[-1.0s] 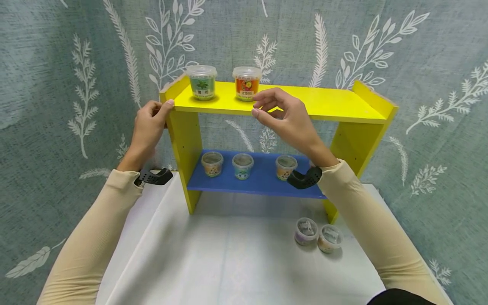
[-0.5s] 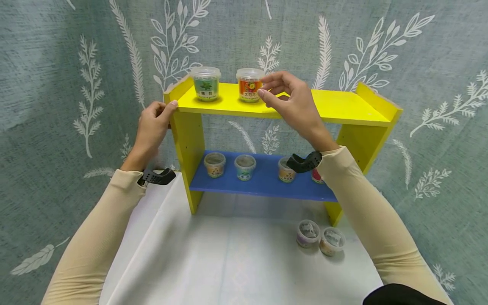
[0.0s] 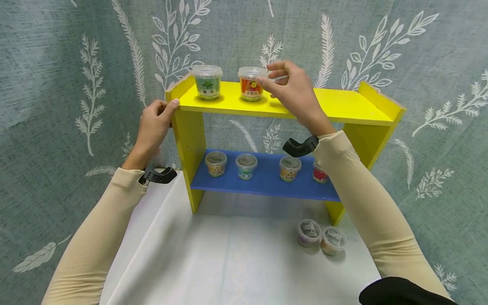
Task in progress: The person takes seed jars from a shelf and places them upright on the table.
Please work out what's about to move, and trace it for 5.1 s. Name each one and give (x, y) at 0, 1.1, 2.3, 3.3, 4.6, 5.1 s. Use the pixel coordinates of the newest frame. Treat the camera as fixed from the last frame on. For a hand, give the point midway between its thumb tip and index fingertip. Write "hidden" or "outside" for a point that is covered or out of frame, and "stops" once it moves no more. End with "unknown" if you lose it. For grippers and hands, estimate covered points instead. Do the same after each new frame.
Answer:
clear seed jar with red-orange label: (252, 84) (251, 84) (258, 83) (264, 91) (274, 120) (277, 130)
right hand: (256, 76) (248, 71) (253, 72) (260, 81) (270, 109) (274, 118)

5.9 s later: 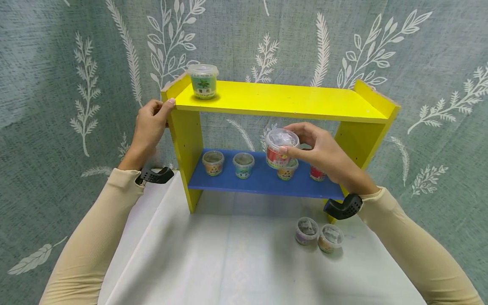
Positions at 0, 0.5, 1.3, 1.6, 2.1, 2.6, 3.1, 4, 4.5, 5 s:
clear seed jar with red-orange label: (281, 148) (284, 161) (285, 177) (286, 183) (286, 192) (285, 201) (284, 207) (280, 219) (280, 221) (276, 225)
right hand: (277, 140) (278, 152) (280, 170) (281, 177) (280, 186) (279, 194) (277, 202) (273, 213) (272, 216) (269, 220)

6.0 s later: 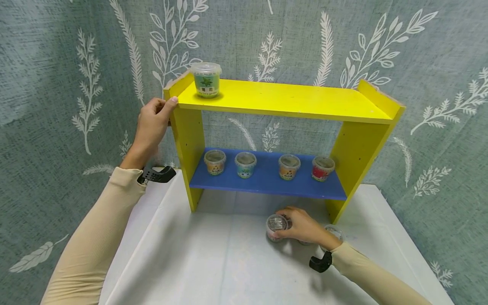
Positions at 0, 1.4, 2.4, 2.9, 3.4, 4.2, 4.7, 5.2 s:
right hand: (268, 223) (267, 192) (249, 159) (240, 133) (224, 112) (211, 80) (203, 66) (198, 67)

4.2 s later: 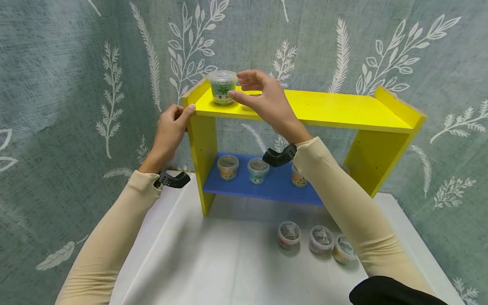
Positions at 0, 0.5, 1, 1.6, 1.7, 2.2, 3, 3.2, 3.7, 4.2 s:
clear seed jar with green label: (223, 87) (222, 89) (222, 88) (224, 87) (225, 88) (230, 88) (233, 95) (234, 99) (239, 108) (243, 123)
right hand: (228, 87) (220, 74) (216, 75) (218, 75) (219, 75) (224, 75) (229, 84) (229, 88) (235, 98) (240, 113)

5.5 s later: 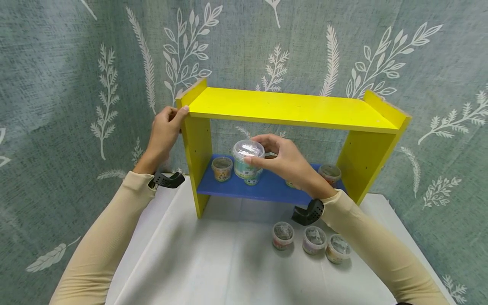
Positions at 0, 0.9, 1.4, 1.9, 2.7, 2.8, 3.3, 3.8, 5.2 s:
clear seed jar with green label: (248, 159) (256, 179) (258, 187) (257, 197) (258, 211) (258, 212) (259, 218) (258, 223) (256, 229)
right hand: (244, 151) (251, 171) (252, 180) (251, 190) (250, 205) (251, 206) (251, 213) (250, 216) (247, 224)

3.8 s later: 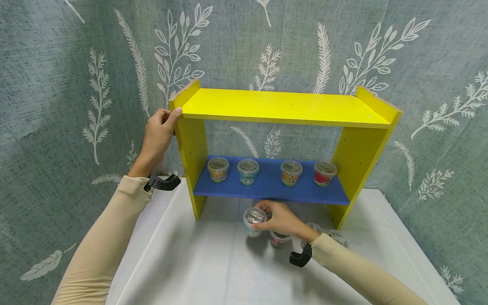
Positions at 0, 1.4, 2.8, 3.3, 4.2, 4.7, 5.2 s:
right hand: (246, 216) (243, 224) (257, 215) (271, 199) (299, 176) (307, 170) (313, 167)

